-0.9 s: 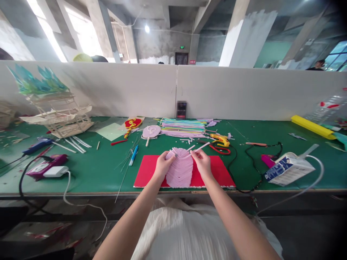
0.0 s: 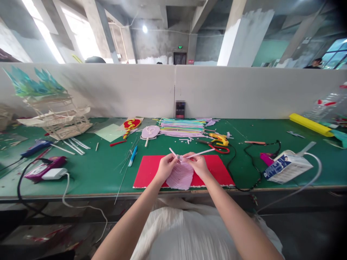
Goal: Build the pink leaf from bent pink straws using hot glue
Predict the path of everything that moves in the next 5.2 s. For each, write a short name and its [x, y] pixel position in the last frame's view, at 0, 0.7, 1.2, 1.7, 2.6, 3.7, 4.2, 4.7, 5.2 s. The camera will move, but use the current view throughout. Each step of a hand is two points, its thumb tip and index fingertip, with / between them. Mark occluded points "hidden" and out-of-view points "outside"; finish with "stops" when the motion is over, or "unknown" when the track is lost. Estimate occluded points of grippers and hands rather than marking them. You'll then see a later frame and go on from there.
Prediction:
bent pink straw: [191, 156] [193, 155] [190, 153] [196, 150] [197, 149] [190, 153] stops
left hand: [178, 157]/[178, 162] [181, 160]/[180, 166] [176, 155]/[177, 159] [174, 158]/[172, 158] [174, 156]/[170, 157] [175, 157]/[174, 154] [175, 156]/[173, 154] [178, 159]/[176, 156] [176, 156]/[174, 150]
right hand: [183, 159]/[184, 158] [186, 157]/[186, 159] [192, 151]/[191, 154] [200, 148]/[198, 150] [203, 147]/[201, 150] [190, 152]/[191, 157] [190, 152]/[190, 154] stops

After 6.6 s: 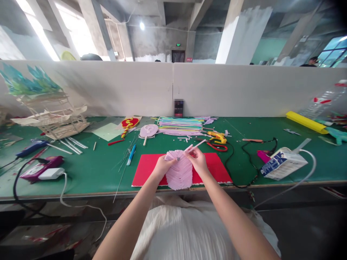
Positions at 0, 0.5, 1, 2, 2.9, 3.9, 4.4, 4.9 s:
left hand: [179, 159]/[177, 158] [178, 159]/[176, 157] [178, 159]/[177, 157] [179, 159]/[177, 157] [179, 160]/[176, 158] [178, 159]/[176, 158] [175, 155]/[175, 156] [172, 153]/[173, 156]
right hand: [185, 153]/[187, 152] [183, 157]/[182, 156] [182, 157]/[182, 158] [184, 156]/[184, 157] [187, 152]/[187, 154] [191, 149]/[189, 152] [187, 152]/[186, 153] [186, 153]/[186, 153]

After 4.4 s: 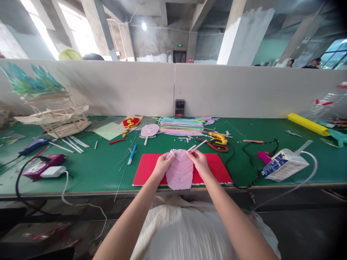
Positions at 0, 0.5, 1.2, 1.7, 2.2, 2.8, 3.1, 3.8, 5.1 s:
bent pink straw: [190, 152] [190, 152] [192, 150] [192, 151] [190, 150] [187, 149] [191, 154] [192, 155] [179, 143]
yellow hot glue gun: [218, 136] [218, 136] [218, 136] [221, 133] [223, 121] [206, 147] [214, 154] [216, 155] [195, 150]
left hand: [176, 155]/[176, 156] [173, 153]/[174, 156] [173, 153]/[173, 156] [173, 153]/[173, 156] [173, 153]/[172, 156] [171, 151]/[171, 155] [174, 154]/[174, 156] [176, 155]/[177, 157] [170, 153]/[168, 154]
right hand: [188, 152]/[187, 153] [187, 153]/[186, 153] [223, 135]/[224, 137] [225, 136]/[228, 137] [226, 129]/[225, 128] [195, 153]/[199, 153] [198, 152]/[198, 154] [198, 151]/[198, 153] [194, 157]/[201, 154]

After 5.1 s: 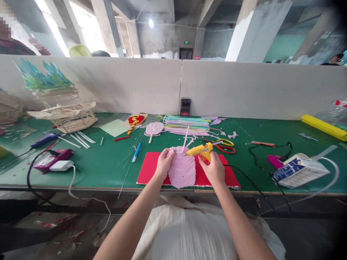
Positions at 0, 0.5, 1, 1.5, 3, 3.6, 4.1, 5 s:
bent pink straw: [185, 142] [185, 142] [185, 143] [185, 143] [185, 142] [186, 141] [186, 141] [197, 149]
yellow hot glue gun: [201, 150] [201, 151] [200, 151] [199, 152] [203, 151] [206, 150] [209, 149] [205, 149]
left hand: [175, 152]/[173, 153] [175, 152]/[173, 153] [175, 152]/[173, 154] [175, 152]/[174, 153] [175, 152]/[173, 153] [175, 152]/[173, 153] [175, 152]/[173, 153] [183, 157]/[181, 157]
right hand: [200, 157]/[206, 154] [202, 157]/[207, 154] [204, 158]/[206, 153] [204, 159]/[206, 154] [206, 157]/[209, 154] [208, 156]/[211, 154] [210, 155]/[214, 153] [202, 143]/[199, 143]

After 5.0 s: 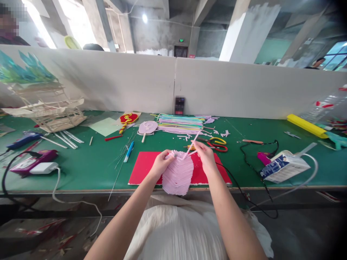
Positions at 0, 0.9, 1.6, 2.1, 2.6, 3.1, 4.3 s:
bent pink straw: [190, 148] [193, 155] [193, 156] [192, 156] [193, 154] [193, 155] [188, 146]
left hand: [176, 156]/[174, 156] [178, 160]/[176, 152] [179, 164]/[178, 152] [179, 162]/[178, 155] [179, 161]/[178, 156] [178, 161]/[177, 155] [174, 156]/[172, 151]
right hand: [195, 142]/[193, 142] [196, 155]/[196, 155] [197, 154]/[199, 154] [197, 154]/[198, 154] [197, 154]/[198, 155] [190, 157]/[189, 157] [204, 153]/[201, 156]

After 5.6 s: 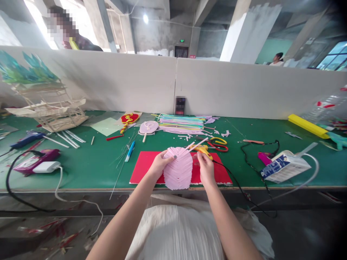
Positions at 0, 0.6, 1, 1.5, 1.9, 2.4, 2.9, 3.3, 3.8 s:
pink straw leaf: [178, 169] [178, 171] [177, 172] [177, 171] [178, 171] [178, 173] [178, 174] stops
bent pink straw: [190, 149] [193, 154] [193, 154] [192, 155] [193, 155] [194, 156] stops
right hand: [198, 153]/[195, 158] [191, 156]/[190, 159] [191, 157]/[189, 158] [189, 158]/[186, 159] [189, 159]/[188, 162] [187, 160]/[186, 160] [188, 159]/[186, 159] [188, 159]/[187, 161] [187, 160]/[185, 162]

